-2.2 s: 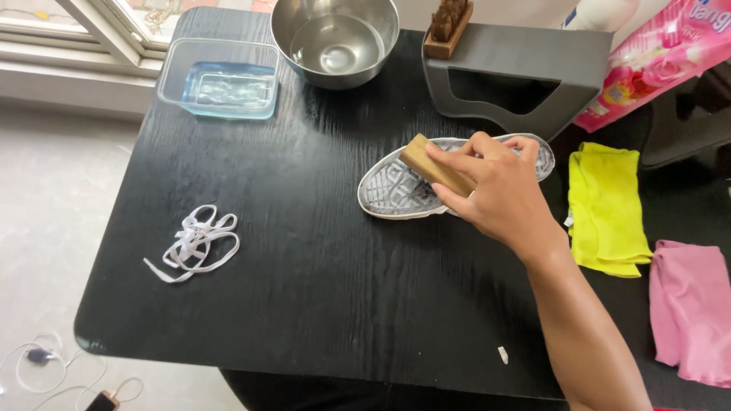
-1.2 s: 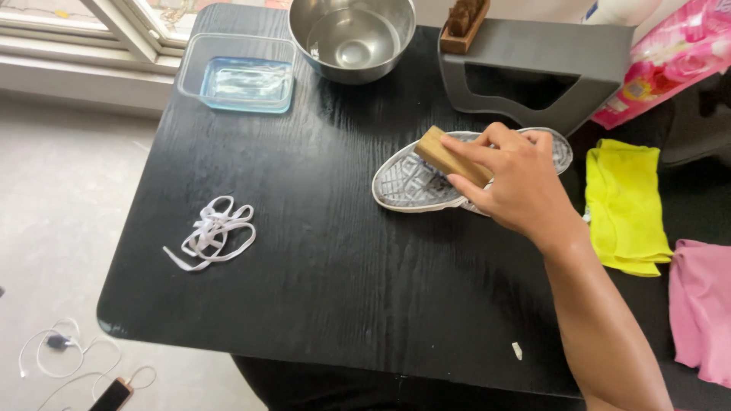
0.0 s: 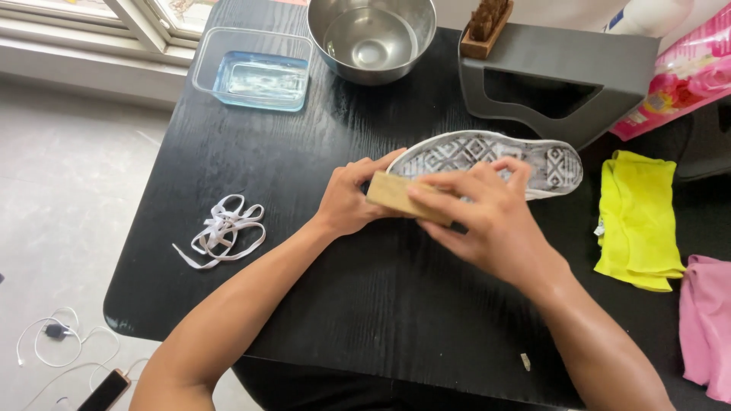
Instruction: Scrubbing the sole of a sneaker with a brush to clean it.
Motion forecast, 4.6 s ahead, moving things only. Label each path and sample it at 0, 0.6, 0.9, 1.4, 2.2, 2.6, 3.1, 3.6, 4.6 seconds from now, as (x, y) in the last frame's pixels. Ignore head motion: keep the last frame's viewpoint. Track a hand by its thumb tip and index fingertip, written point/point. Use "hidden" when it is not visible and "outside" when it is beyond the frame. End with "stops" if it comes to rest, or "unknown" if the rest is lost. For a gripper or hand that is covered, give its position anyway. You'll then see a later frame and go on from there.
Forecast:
wooden scrub brush with blue bristles: (411, 199) (440, 162) (428, 165) (438, 173) (450, 202) (474, 206) (451, 164) (452, 156) (443, 193)
white sneaker with gray patterned sole: (482, 155) (483, 168) (483, 167) (481, 162) (483, 165) (483, 170) (479, 179) (462, 190) (488, 169)
left hand: (411, 212)/(406, 155) (413, 217)/(408, 152) (414, 217)/(407, 169) (413, 217)/(407, 153) (411, 211)/(407, 149) (412, 211)/(409, 152) (416, 223)/(416, 154) (418, 229)/(416, 166) (414, 223)/(414, 156)
right hand: (428, 210)/(420, 188) (443, 192)/(443, 165) (432, 198)/(428, 170) (436, 203)/(436, 176) (466, 223)/(460, 177) (484, 223)/(486, 193) (461, 185)/(462, 144) (454, 181)/(444, 153) (452, 207)/(448, 165)

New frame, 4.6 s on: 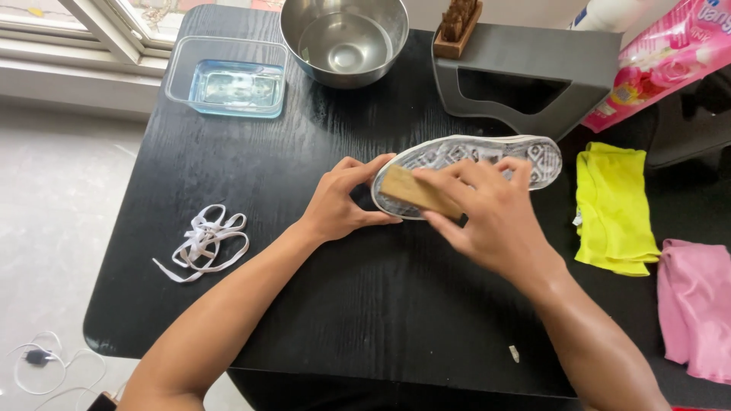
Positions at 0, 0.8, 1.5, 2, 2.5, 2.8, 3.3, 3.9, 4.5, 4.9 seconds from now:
wooden scrub brush with blue bristles: (423, 192) (440, 199) (529, 140) (518, 155) (524, 156) (460, 185) (519, 176) (554, 141) (493, 157) (466, 167)
white sneaker with gray patterned sole: (466, 166) (468, 166) (468, 172) (471, 172) (457, 172) (450, 170) (454, 176) (456, 172) (452, 176) (449, 187)
left hand: (397, 223)/(393, 157) (399, 224)/(391, 167) (398, 221)/(393, 169) (396, 221)/(392, 167) (376, 219)/(375, 169) (376, 220)/(376, 167) (376, 220)/(376, 166) (378, 219)/(376, 165) (376, 220)/(374, 163) (381, 221)/(381, 164)
right hand: (433, 205)/(426, 164) (444, 215)/(446, 181) (516, 161)/(533, 141) (515, 176)/(523, 158) (527, 172)/(520, 148) (480, 193)/(461, 165) (525, 190)/(528, 162) (542, 162)/(557, 134) (499, 172)/(501, 139) (473, 181)/(473, 148)

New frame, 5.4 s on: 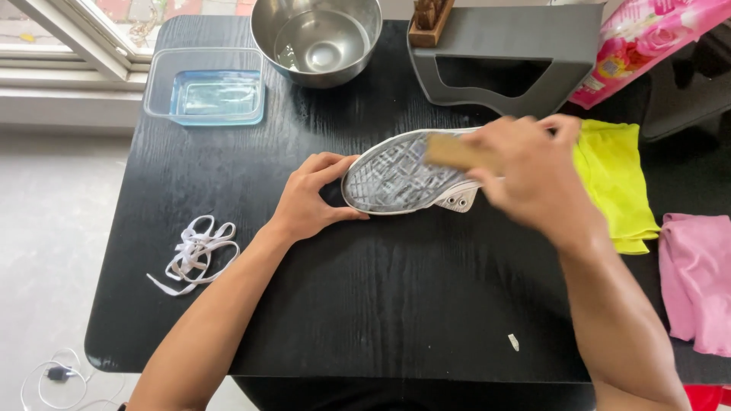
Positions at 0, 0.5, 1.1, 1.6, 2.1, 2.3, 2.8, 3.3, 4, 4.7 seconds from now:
wooden scrub brush with blue bristles: (466, 154) (481, 134) (484, 143) (538, 141) (549, 144) (528, 161) (543, 122) (503, 125) (526, 139) (511, 152)
right hand: (469, 174)/(465, 142) (477, 163)/(482, 128) (490, 161)/(481, 134) (531, 166)/(548, 143) (538, 172)/(566, 149) (520, 187)/(552, 159) (528, 140)/(551, 130) (491, 152)/(509, 120) (526, 156)/(517, 126) (517, 170)/(509, 138)

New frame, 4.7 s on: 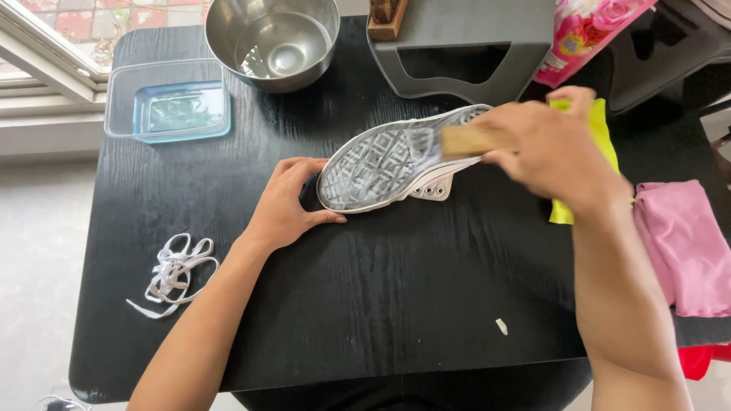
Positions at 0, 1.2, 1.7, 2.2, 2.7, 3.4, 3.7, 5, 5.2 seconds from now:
wooden scrub brush with blue bristles: (480, 140) (486, 116) (512, 108) (472, 126) (461, 123) (457, 126) (482, 126) (522, 121) (509, 139)
left hand: (345, 221)/(334, 173) (345, 218)/(335, 173) (344, 218)/(335, 170) (346, 221)/(331, 161) (347, 219)/(332, 157) (347, 218)/(331, 155) (348, 218)/(332, 157) stops
right hand: (487, 158)/(477, 127) (483, 131)/(494, 104) (498, 124)/(515, 107) (466, 143)/(480, 111) (465, 136)/(467, 103) (457, 149)/(452, 110) (484, 141)/(474, 111) (523, 136)/(529, 100) (513, 148)/(525, 114)

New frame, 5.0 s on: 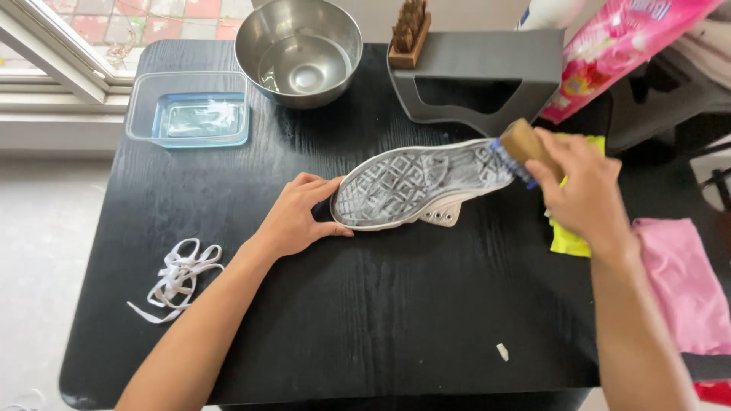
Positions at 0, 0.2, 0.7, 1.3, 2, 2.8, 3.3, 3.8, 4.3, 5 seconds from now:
wooden scrub brush with blue bristles: (529, 152) (516, 167) (515, 157) (487, 173) (507, 159) (527, 153) (519, 170) (521, 180) (543, 157) (548, 153)
right hand: (530, 166)/(536, 133) (520, 176)/(532, 146) (508, 186)/(515, 158) (494, 191)/(491, 177) (500, 183)/(512, 154) (524, 175)/(537, 147) (510, 196)/(529, 154) (519, 202)/(529, 158) (537, 178)/(553, 141) (540, 173)/(560, 141)

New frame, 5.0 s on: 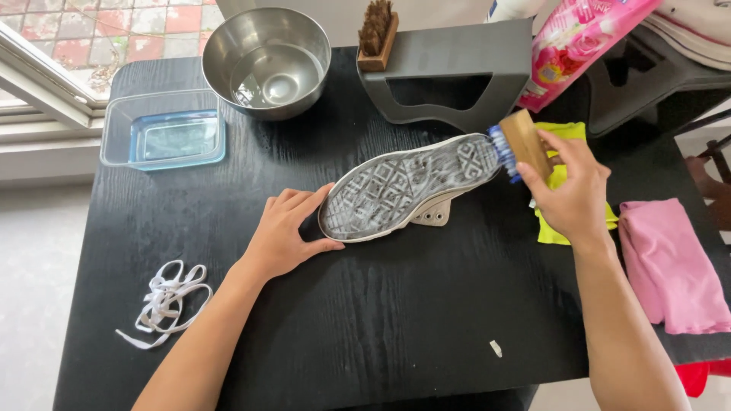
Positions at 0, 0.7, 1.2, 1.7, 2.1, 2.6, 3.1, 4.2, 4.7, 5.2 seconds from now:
wooden scrub brush with blue bristles: (525, 147) (512, 172) (522, 168) (512, 158) (474, 173) (487, 157) (485, 160) (490, 173) (471, 185) (501, 163)
left hand: (342, 246)/(331, 186) (341, 247)/(332, 185) (339, 246)/(332, 185) (339, 250)/(335, 189) (344, 254)/(335, 192) (355, 257)/(341, 190) (357, 259)/(342, 193) (354, 254)/(337, 197) stops
right hand: (519, 168)/(536, 134) (508, 198)/(527, 158) (513, 198)/(537, 163) (516, 175)/(527, 139) (476, 192)/(483, 155) (483, 180)/(485, 153) (486, 183)/(486, 153) (505, 182)/(505, 170) (490, 195)/(483, 170) (498, 185)/(503, 160)

